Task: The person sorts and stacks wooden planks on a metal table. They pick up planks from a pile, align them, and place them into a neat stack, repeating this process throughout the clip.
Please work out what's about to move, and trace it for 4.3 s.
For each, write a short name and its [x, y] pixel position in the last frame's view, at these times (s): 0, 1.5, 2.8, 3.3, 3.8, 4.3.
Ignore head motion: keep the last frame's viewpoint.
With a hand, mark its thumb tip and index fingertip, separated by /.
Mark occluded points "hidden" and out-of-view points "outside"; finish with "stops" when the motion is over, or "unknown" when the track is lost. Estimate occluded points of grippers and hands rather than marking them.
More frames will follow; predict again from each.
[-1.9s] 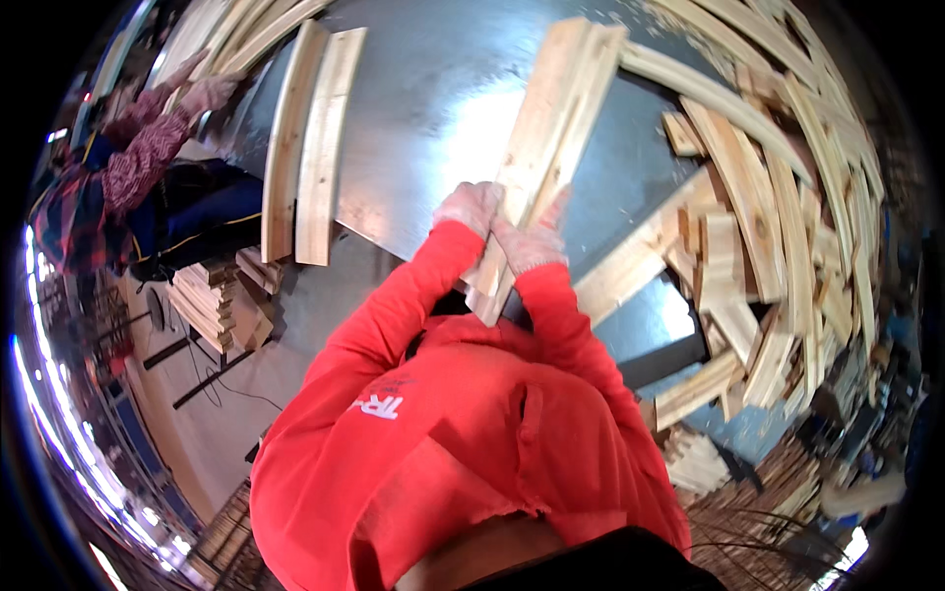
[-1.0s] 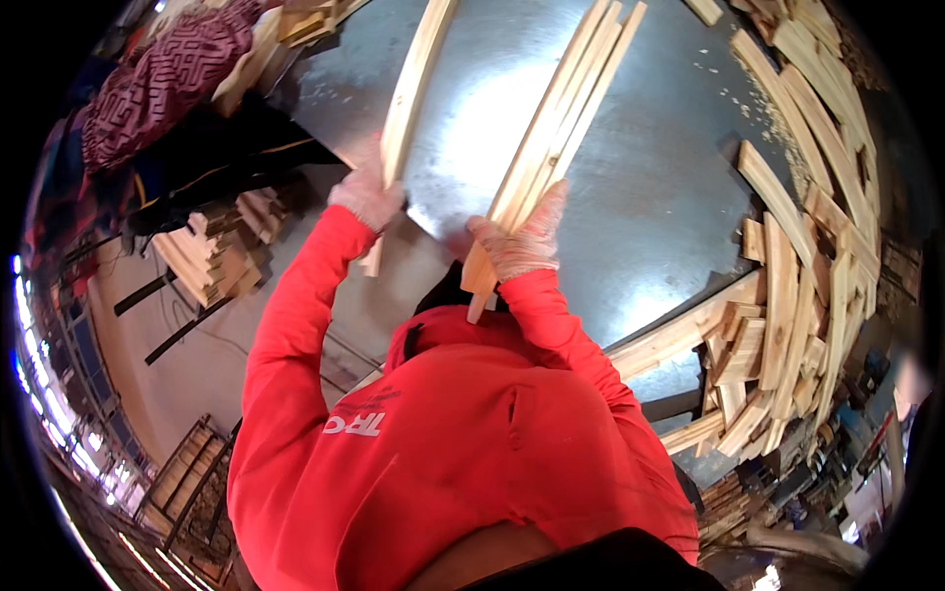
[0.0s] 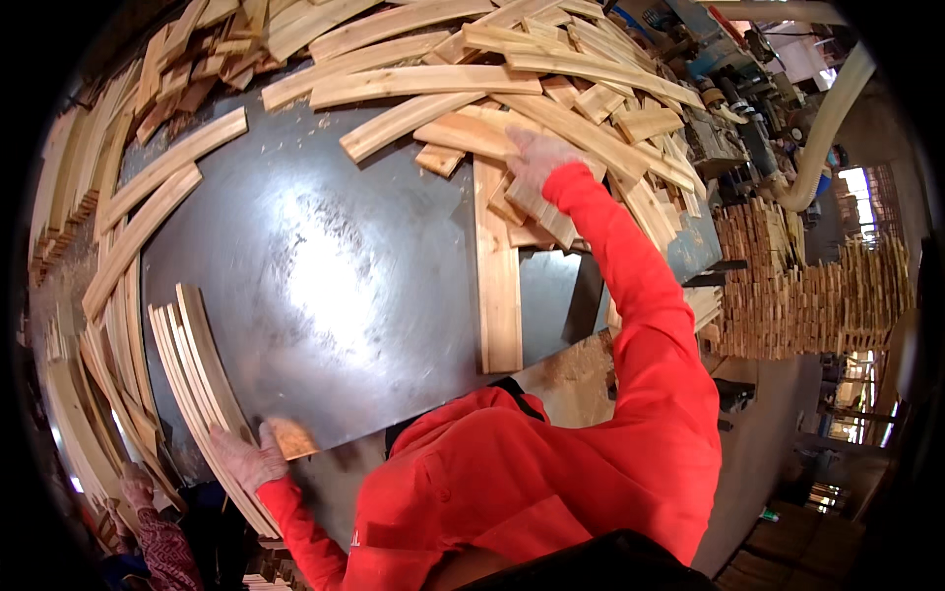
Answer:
bundle of curved wooden planks: [204, 402] [213, 427] stops
bundle of pale wooden planks: hidden [465, 219] [472, 230] [388, 240] [361, 232] [370, 270]
long pale wooden plank: hidden hidden [390, 83] [456, 182] [405, 251] hidden
left hand: [261, 426]/[211, 423] [443, 213]/[439, 217] [453, 232]/[438, 230] [364, 221]/[351, 240] [377, 260]/[330, 271] [375, 296]/[369, 279]
right hand: [512, 160]/[510, 131] [502, 168]/[494, 142] [471, 94]/[453, 46] [465, 205]/[443, 172] [387, 268]/[384, 239] [393, 261]/[377, 258]

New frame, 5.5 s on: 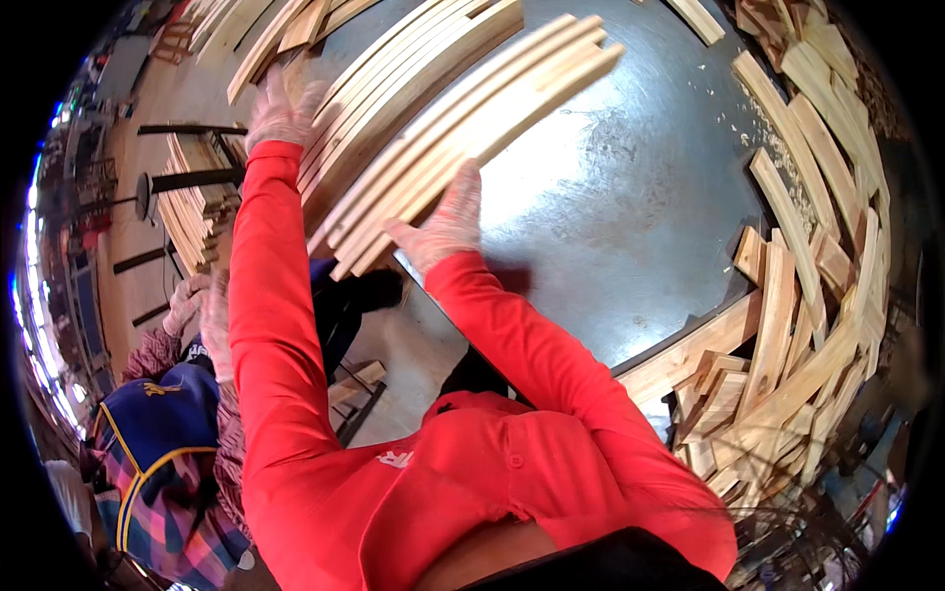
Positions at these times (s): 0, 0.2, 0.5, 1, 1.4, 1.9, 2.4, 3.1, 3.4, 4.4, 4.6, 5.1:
bundle of curved wooden planks: [391, 86] [370, 80] [332, 92] stops
bundle of pale wooden planks: [462, 133] [426, 93] [403, 89] [407, 120] stops
stack of curved wooden slats: hidden hidden [828, 329] [717, 325] [698, 319] [681, 277] [641, 307] [598, 293] [550, 208] [625, 226] [623, 221] [649, 245]
long curved wooden plank: hidden hidden [806, 257] [819, 325] [803, 287] [697, 270] hidden hidden hidden hidden hidden hidden
left hand: [332, 98]/[308, 88] [314, 105]/[311, 92] [534, 151]/[538, 113] [719, 329]/[708, 316] [681, 341]/[675, 317] [668, 315]/[653, 272] [655, 282]/[639, 248] [600, 327]/[584, 278] [497, 285]/[489, 228] [599, 292]/[574, 225] [593, 291]/[571, 223] [608, 287]/[583, 220]
right hand: [390, 229]/[469, 164] [404, 218]/[428, 159] [778, 333]/[810, 360] [790, 346]/[824, 321] [787, 366]/[799, 350] [642, 340]/[668, 313] [617, 353]/[627, 332] [659, 394]/[677, 356] [816, 363]/[853, 345] [790, 305]/[815, 296] [810, 309]/[836, 312] [648, 335]/[648, 316]

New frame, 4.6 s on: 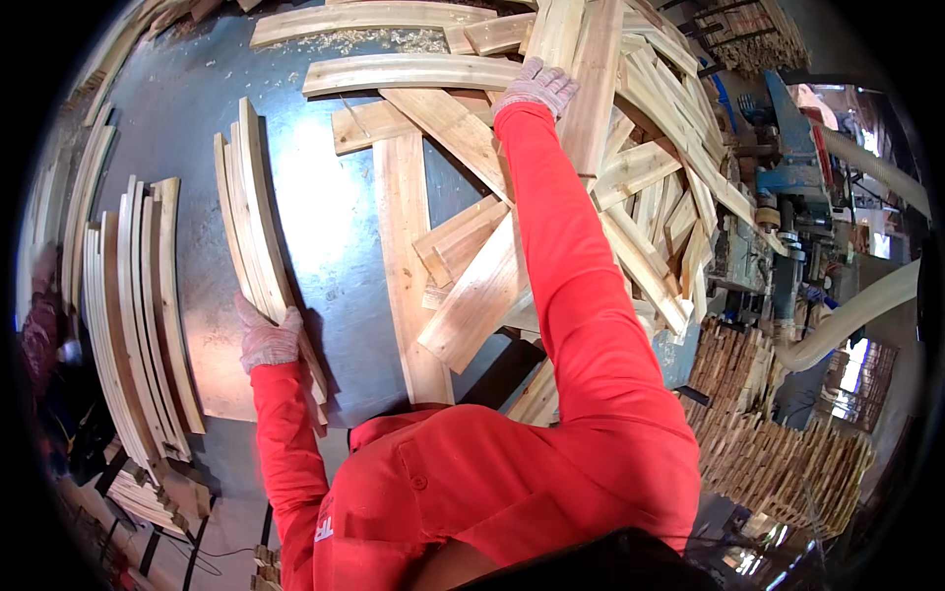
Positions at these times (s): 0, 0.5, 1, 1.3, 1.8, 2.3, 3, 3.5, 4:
stack of curved wooden slats: [261, 248] [269, 246] [261, 255] [277, 246] [272, 256] [266, 265] [275, 255] [270, 256] [289, 291]
curved wooden plank: hidden [591, 76] [510, 93] [475, 182] hidden hidden hidden hidden hidden
pale wooden plank: hidden hidden hidden hidden [406, 144] [364, 226] hidden hidden hidden
left hand: [292, 312]/[235, 292] [291, 301]/[228, 287] [293, 313]/[228, 308] [315, 310]/[243, 289] [284, 349]/[223, 317] [270, 352]/[213, 318] [284, 355]/[225, 323] [292, 369]/[231, 335] [236, 354]/[254, 336]
right hand: [517, 91]/[546, 61] [326, 305]/[326, 288] [499, 117]/[502, 54] [450, 209]/[451, 158] [437, 243]/[413, 198] [414, 361]/[428, 290] [430, 196]/[446, 172] [314, 317]/[307, 303] [265, 354]/[282, 289]

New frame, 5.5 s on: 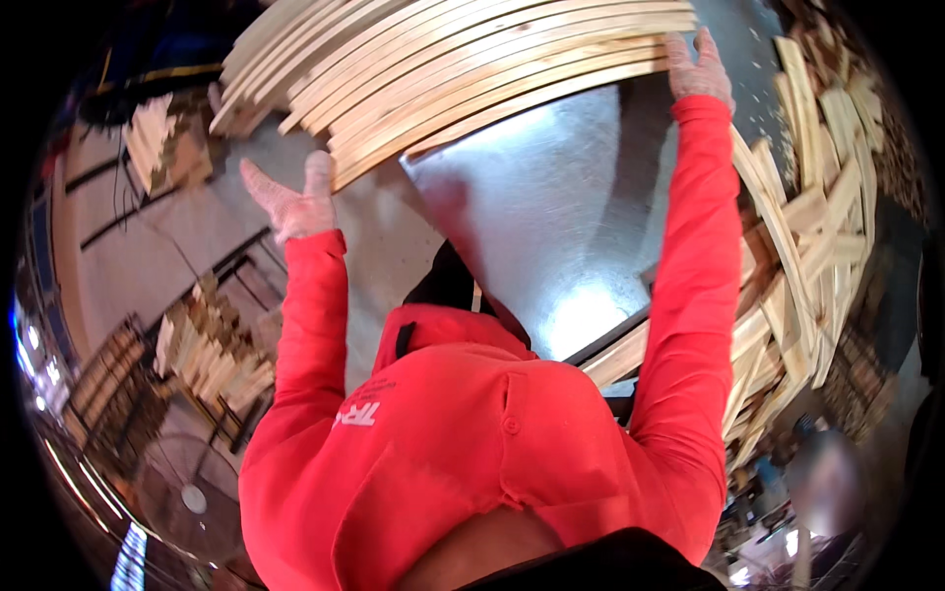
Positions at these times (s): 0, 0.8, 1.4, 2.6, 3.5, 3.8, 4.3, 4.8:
stack of curved wooden slats: [495, 92] [509, 60] [509, 60] hidden hidden hidden hidden hidden
thin curved wooden plank: hidden [457, 90] [610, 220] [122, 188] hidden hidden hidden hidden
short plank with a dark knot: hidden hidden hidden hidden [558, 201] [504, 369] [551, 436] [535, 492]
left hand: [333, 152]/[285, 149] [243, 210]/[277, 178] [448, 302]/[414, 253] [144, 184]/[150, 190] [258, 322]/[257, 291] [473, 376]/[505, 392] [594, 451]/[602, 433] [637, 405]/[637, 396]
right hand: [660, 38]/[700, 35] [711, 13]/outside [616, 316]/[613, 238] [469, 87]/[497, 93] [525, 257]/[524, 244] [498, 409]/[493, 387] [477, 447]/[497, 427] [522, 482]/[520, 482]

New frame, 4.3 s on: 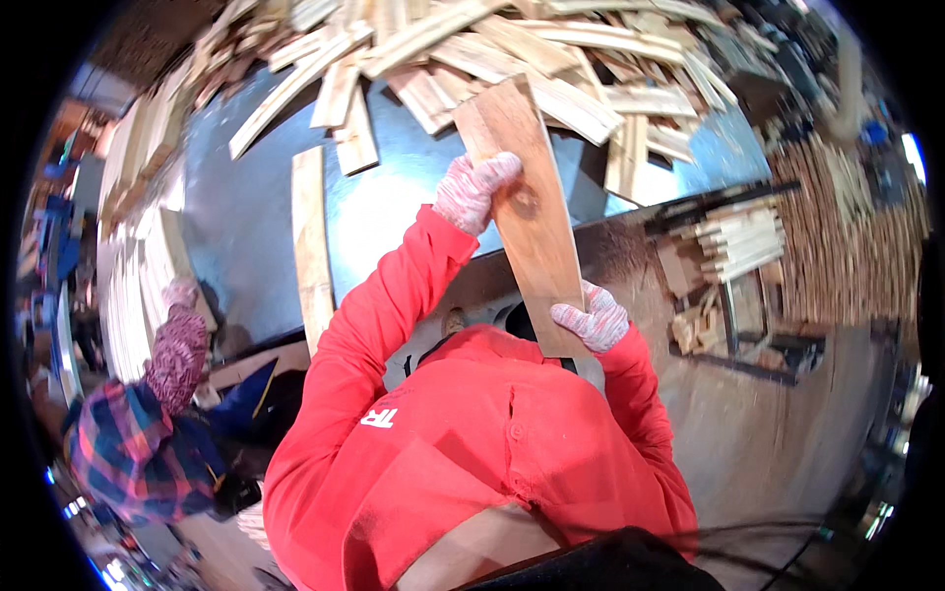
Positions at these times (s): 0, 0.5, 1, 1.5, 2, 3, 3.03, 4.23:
short plank with a dark knot: [527, 214] [757, 280] [743, 225] [775, 295] [742, 318] [739, 280] [737, 279] [731, 275]
left hand: [513, 160]/[518, 156] [563, 130]/[558, 133] [612, 112]/[605, 115] [712, 199]/[707, 192] [770, 275]/[773, 270] [721, 303]/[724, 295] [720, 304]/[722, 296] [695, 272]/[697, 266]
right hand: [555, 309]/[548, 283] [739, 294]/[742, 298] [732, 228]/[728, 234] [757, 296]/[760, 302] [735, 326]/[731, 330] [727, 279]/[727, 288] [724, 280]/[724, 290] [738, 267]/[730, 279]

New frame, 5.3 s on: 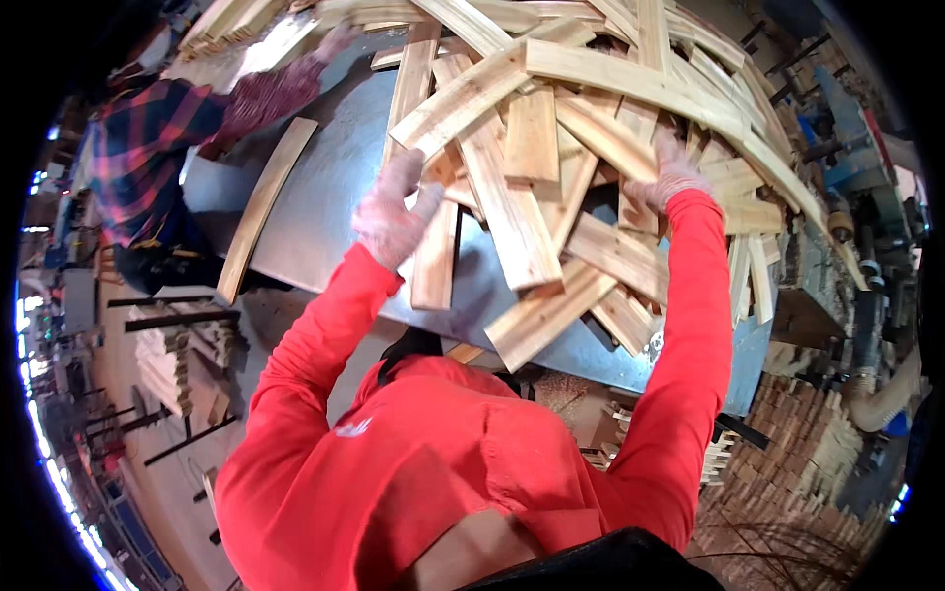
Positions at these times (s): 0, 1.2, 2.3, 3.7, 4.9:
wide pale wooden plank: hidden [463, 80] [396, 131] [149, 438] hidden
left hand: [441, 188]/[418, 157] [494, 91]/[462, 88] [396, 140]/[426, 97] [172, 440]/[175, 446] [239, 388]/[243, 375]
right hand: [635, 186]/[667, 131] [588, 186]/[599, 199] [438, 198]/[467, 121] [272, 366]/[276, 367] [375, 399]/[382, 394]

